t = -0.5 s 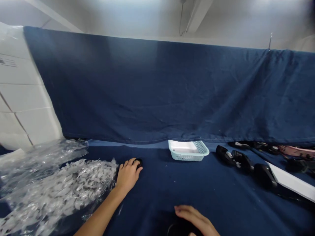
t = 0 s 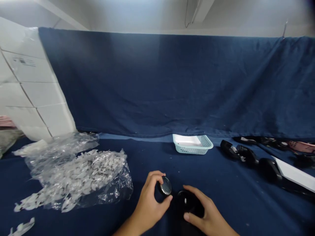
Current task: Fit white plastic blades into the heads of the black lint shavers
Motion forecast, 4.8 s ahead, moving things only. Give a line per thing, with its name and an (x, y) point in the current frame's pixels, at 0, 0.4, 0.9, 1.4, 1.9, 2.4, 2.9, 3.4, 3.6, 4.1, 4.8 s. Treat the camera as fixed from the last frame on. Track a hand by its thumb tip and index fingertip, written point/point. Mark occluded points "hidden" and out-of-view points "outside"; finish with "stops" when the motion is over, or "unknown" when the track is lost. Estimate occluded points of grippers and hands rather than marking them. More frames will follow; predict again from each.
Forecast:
round black shaver cap with metal mesh: (165, 186) (163, 195) (165, 197) (165, 197) hidden hidden hidden hidden hidden hidden hidden
black lint shaver body: (188, 211) (189, 215) (190, 211) (190, 208) (189, 212) (186, 212) (189, 226) (192, 228) (193, 224) stops
round white plastic blade piece: hidden outside outside (62, 216) (188, 193) (185, 198) (190, 210) (191, 209) (191, 197) (191, 199) (189, 201)
left hand: (167, 197)/(164, 187) (159, 199)/(154, 192) outside/(33, 223) (75, 213)/(80, 206) (184, 203)/(187, 182) (183, 198)/(183, 193) (187, 192)/(184, 197) (185, 191)/(183, 200) (182, 195)/(181, 193) (183, 198)/(190, 197) (179, 199)/(189, 201)
right hand: (186, 217)/(183, 188) (191, 213)/(189, 185) unknown

